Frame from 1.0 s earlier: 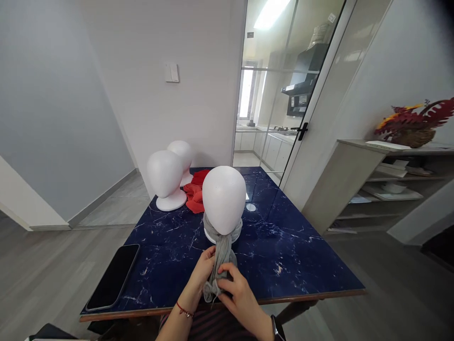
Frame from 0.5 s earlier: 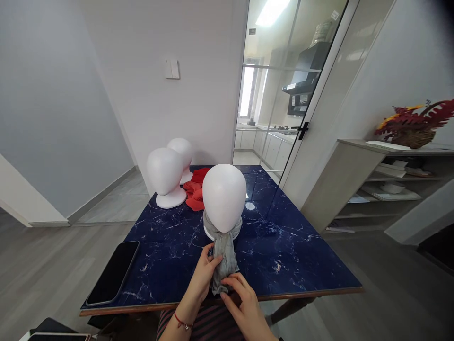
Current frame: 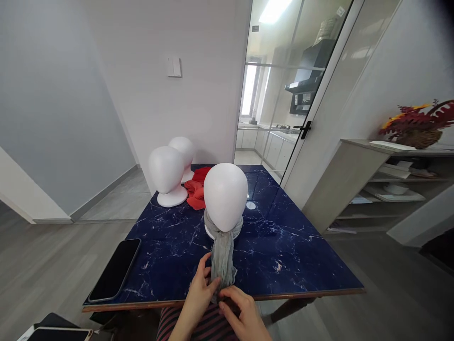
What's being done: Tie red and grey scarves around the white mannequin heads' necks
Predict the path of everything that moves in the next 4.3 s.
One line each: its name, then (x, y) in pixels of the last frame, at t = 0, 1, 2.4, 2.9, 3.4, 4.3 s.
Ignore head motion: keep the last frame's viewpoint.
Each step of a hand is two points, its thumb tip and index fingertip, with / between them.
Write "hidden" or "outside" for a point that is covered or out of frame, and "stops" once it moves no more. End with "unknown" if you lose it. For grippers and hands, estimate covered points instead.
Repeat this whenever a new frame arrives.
white mannequin head: (226, 198) (224, 200) (256, 152) stops
grey scarf: (223, 256) (220, 258) (250, 183) (251, 184) (251, 179) (251, 179)
left hand: (221, 274)/(214, 253) (208, 227)/(213, 224) (224, 214)/(226, 215) unknown
right hand: (223, 303)/(217, 302) (241, 222)/(236, 218) (262, 168)/(260, 172) (265, 170)/(266, 171) (267, 185)/(266, 186) (234, 209)/(231, 209)

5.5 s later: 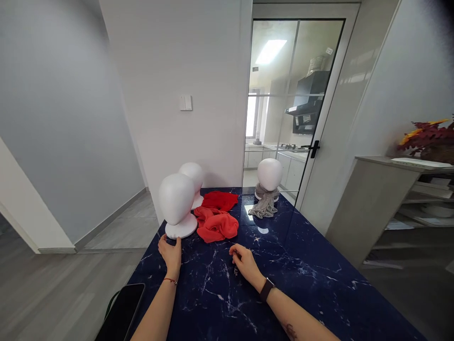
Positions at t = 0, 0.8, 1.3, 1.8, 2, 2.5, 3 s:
white mannequin head: (177, 203) hidden hidden (203, 214) (220, 222) (219, 226) (220, 228)
coral red scarf: (216, 224) (215, 225) (223, 234) (263, 240) (269, 241) (271, 238) (270, 236)
right hand: (236, 255)/(230, 256) (221, 238)/(216, 225) (222, 244)/(219, 235) (262, 247)/(258, 238) (269, 250)/(265, 238) (277, 249)/(268, 235) (276, 252)/(267, 236)

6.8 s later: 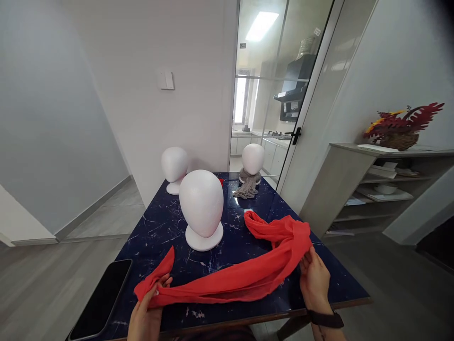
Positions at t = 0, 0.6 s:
coral red scarf: (248, 273) (235, 281)
left hand: (156, 283)/(161, 276) (213, 290)/(218, 269)
right hand: (308, 246)/(304, 243) (256, 271)/(242, 254)

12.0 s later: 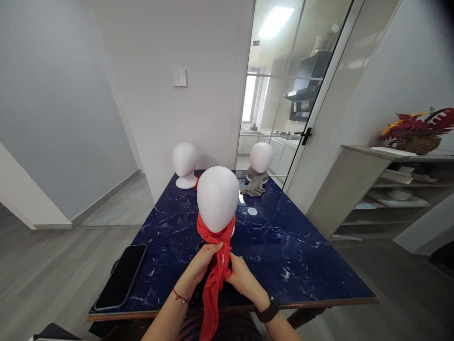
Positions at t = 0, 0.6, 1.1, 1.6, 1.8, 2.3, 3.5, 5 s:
coral red scarf: (221, 249) (221, 249) (223, 242) (221, 247) (221, 241) (223, 240) (223, 240) (225, 247)
left hand: (224, 243)/(228, 252) (220, 241)/(228, 248) (226, 252)/(226, 250) (216, 247)/(219, 238) (219, 250)/(225, 243) (225, 247)/(228, 249) (220, 248)/(219, 239) (221, 239)/(222, 246)
right hand: (220, 271)/(217, 259) (233, 266)/(227, 269) (239, 259)/(236, 254) (225, 254)/(221, 253) (230, 238)/(222, 240) (228, 233)/(227, 230) (230, 244)/(227, 241) unknown

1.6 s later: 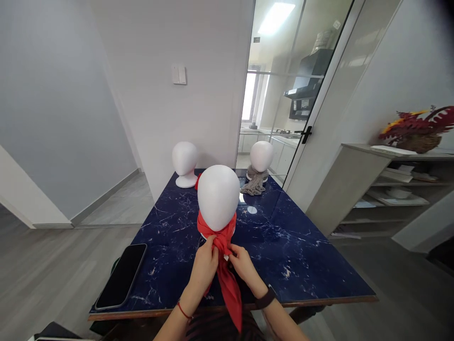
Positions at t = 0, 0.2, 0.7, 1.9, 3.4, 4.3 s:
left hand: (217, 246)/(220, 237) (220, 249)/(226, 243) (226, 247)/(229, 248) (221, 247)/(220, 238) (222, 239)/(223, 246) unknown
right hand: (226, 253)/(222, 252) (231, 237)/(223, 239) (229, 232)/(228, 229) (231, 243)/(228, 241) unknown

